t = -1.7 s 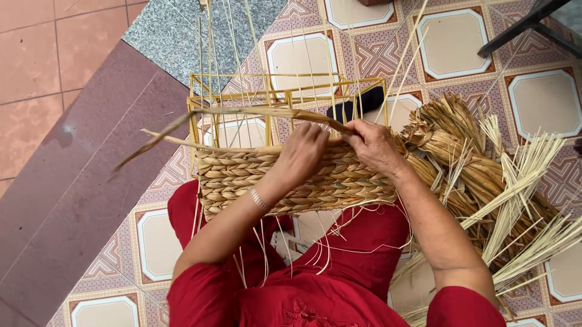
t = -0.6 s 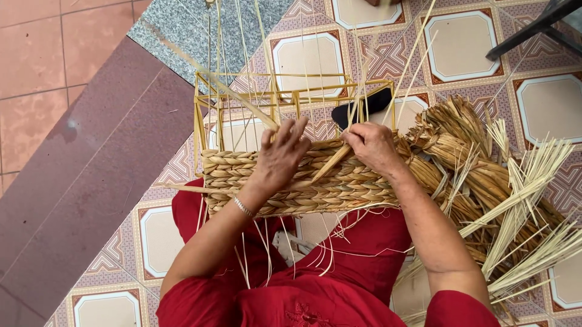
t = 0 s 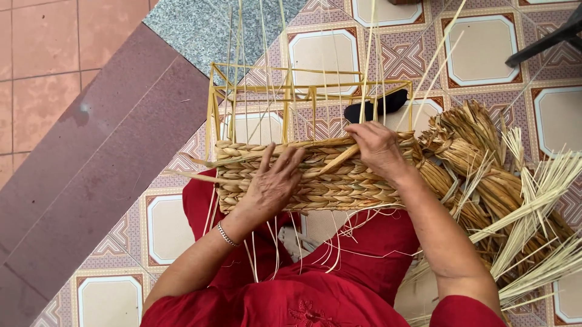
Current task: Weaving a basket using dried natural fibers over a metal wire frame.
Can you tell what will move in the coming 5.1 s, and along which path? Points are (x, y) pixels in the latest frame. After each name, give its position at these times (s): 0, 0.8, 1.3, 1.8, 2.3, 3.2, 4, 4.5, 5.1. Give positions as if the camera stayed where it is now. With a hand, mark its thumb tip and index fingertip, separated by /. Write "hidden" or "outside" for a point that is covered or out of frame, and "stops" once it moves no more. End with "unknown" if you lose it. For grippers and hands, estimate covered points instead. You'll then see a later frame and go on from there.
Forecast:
left hand: (294, 184)/(298, 173) (340, 118)/(332, 124) (331, 151)/(323, 106) (330, 137)/(324, 104) (292, 170)/(289, 142) (338, 126)/(326, 109) (291, 151)/(291, 131) (255, 167)/(265, 153) (297, 144)/(316, 133)
right hand: (355, 131)/(349, 129) (354, 139)/(350, 136) (348, 145)/(346, 142) (349, 137)/(353, 140) (346, 129)/(350, 128) (345, 141)/(341, 134) (332, 141)/(331, 140) (339, 129)/(343, 130) (328, 136)/(325, 130)

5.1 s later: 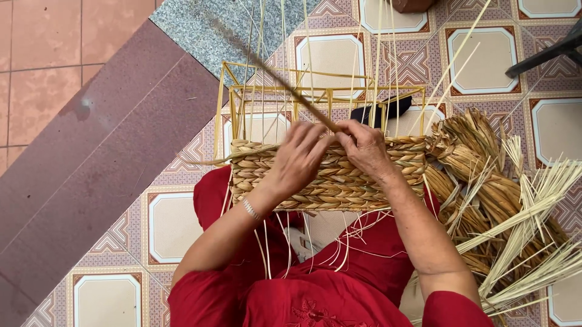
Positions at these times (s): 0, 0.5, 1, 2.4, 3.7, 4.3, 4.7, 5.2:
left hand: (307, 142)/(326, 132) (320, 128)/(326, 105) (308, 127)/(307, 121) (280, 141)/(281, 144) (263, 154)/(275, 139) (311, 108)/(312, 115) (307, 146)/(302, 123) (301, 173)/(290, 156)
right hand: (336, 136)/(333, 130) (328, 138)/(339, 150) (337, 132)/(336, 111) (338, 136)/(339, 128) (327, 147)/(322, 143) (335, 138)/(331, 133) (326, 142)/(319, 143) (326, 132)/(329, 130)

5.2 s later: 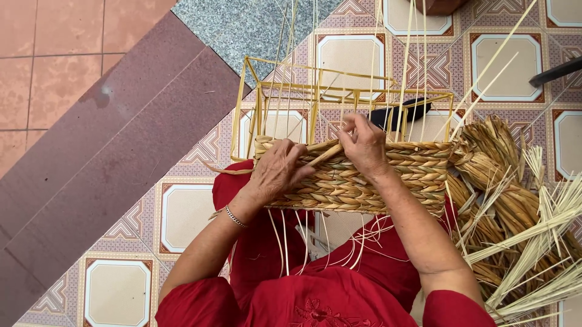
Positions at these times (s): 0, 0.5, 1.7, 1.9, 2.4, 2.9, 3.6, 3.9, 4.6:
left hand: (312, 169)/(302, 152) (299, 140)/(310, 129) (301, 173)/(306, 145) (296, 161)/(300, 145) (310, 128)/(307, 137) (294, 128)/(303, 134) (286, 159)/(284, 136) (267, 158)/(265, 159) (298, 120)/(296, 120)
right hand: (338, 130)/(342, 128) (331, 143)/(326, 136) (327, 130)/(334, 120) (318, 131)/(315, 132) (323, 135)/(320, 131) (322, 128)/(322, 125) (314, 130)/(316, 130) (310, 132)/(304, 129) (315, 131)/(314, 127)

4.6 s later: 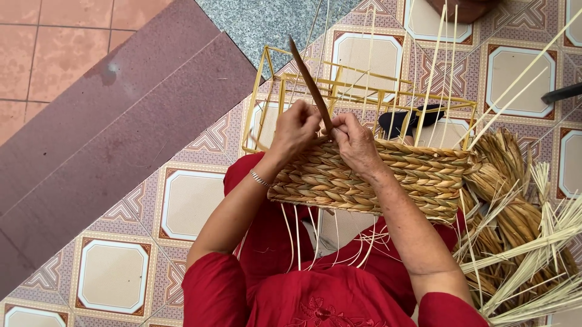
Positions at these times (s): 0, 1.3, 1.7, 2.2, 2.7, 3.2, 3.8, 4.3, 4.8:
partly woven basket on yellow wire frame: (367, 148) (369, 149) (370, 150) (368, 151) (369, 150) (362, 150) (364, 143) (379, 147) (366, 141)
long dried fiber strand: hidden hidden hidden hidden hidden hidden hidden (461, 156) (264, 158)
left hand: (317, 116)/(315, 116) (303, 124)/(306, 115) (296, 112)/(302, 118) (298, 128)/(293, 119) (280, 129)/(272, 130) (275, 128)/(270, 128) (276, 123)/(271, 124) (290, 124)/(286, 117) (164, 119)/(176, 110)
right hand: (334, 129)/(333, 125) (318, 133)/(316, 130) (324, 129)/(323, 125) (310, 139)/(309, 137) (505, 151)/(502, 150) (459, 203)/(450, 202) (460, 215)/(458, 216) (470, 175)/(475, 171) (320, 133)/(318, 129)

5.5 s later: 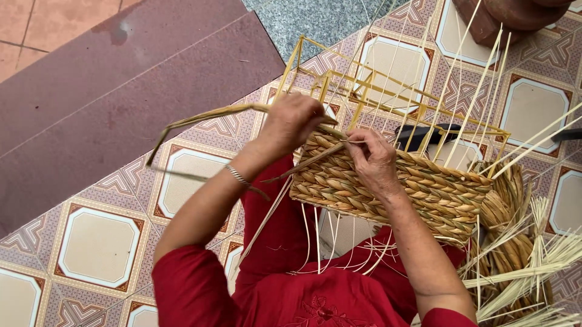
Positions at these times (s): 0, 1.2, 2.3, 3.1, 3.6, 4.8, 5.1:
long dried fiber strand: (223, 111) (317, 121) (332, 117) (309, 148) (199, 75) (335, 72) (378, 67)
left hand: (328, 117)/(320, 112) (315, 117)/(310, 104) (312, 128)/(329, 111) (307, 161)/(301, 145) (316, 123)/(315, 116) (318, 107)/(324, 94) (283, 109)/(287, 97)
right hand: (346, 142)/(349, 140) (333, 138)/(332, 127) (328, 132)/(324, 136) (325, 124)/(321, 121) (323, 126)/(324, 124) (305, 125)/(320, 133) (324, 121)/(322, 114)

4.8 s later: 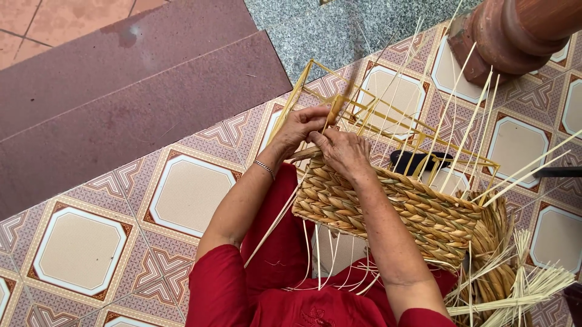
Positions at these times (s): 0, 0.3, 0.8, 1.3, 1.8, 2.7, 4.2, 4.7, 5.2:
long dried fiber strand: (344, 91) (385, 90) (301, 107) (224, 125) (280, 34) (338, 86) (359, 85) (298, 97) (303, 114)
left hand: (324, 122)/(330, 110) (290, 121)/(295, 109) (259, 110)/(262, 108) (210, 107)/(238, 115) (316, 83)/(318, 48) (320, 139)/(319, 136) (319, 142)/(331, 137) (324, 135)/(327, 143) (316, 140)/(317, 149)
right hand: (312, 138)/(324, 147) (331, 136)/(328, 129) (333, 139)/(329, 126) (331, 141)/(328, 128) (316, 137)/(322, 123) (336, 124)/(333, 120) (341, 127)/(354, 115) (339, 137)/(343, 133) (421, 199)/(426, 198)

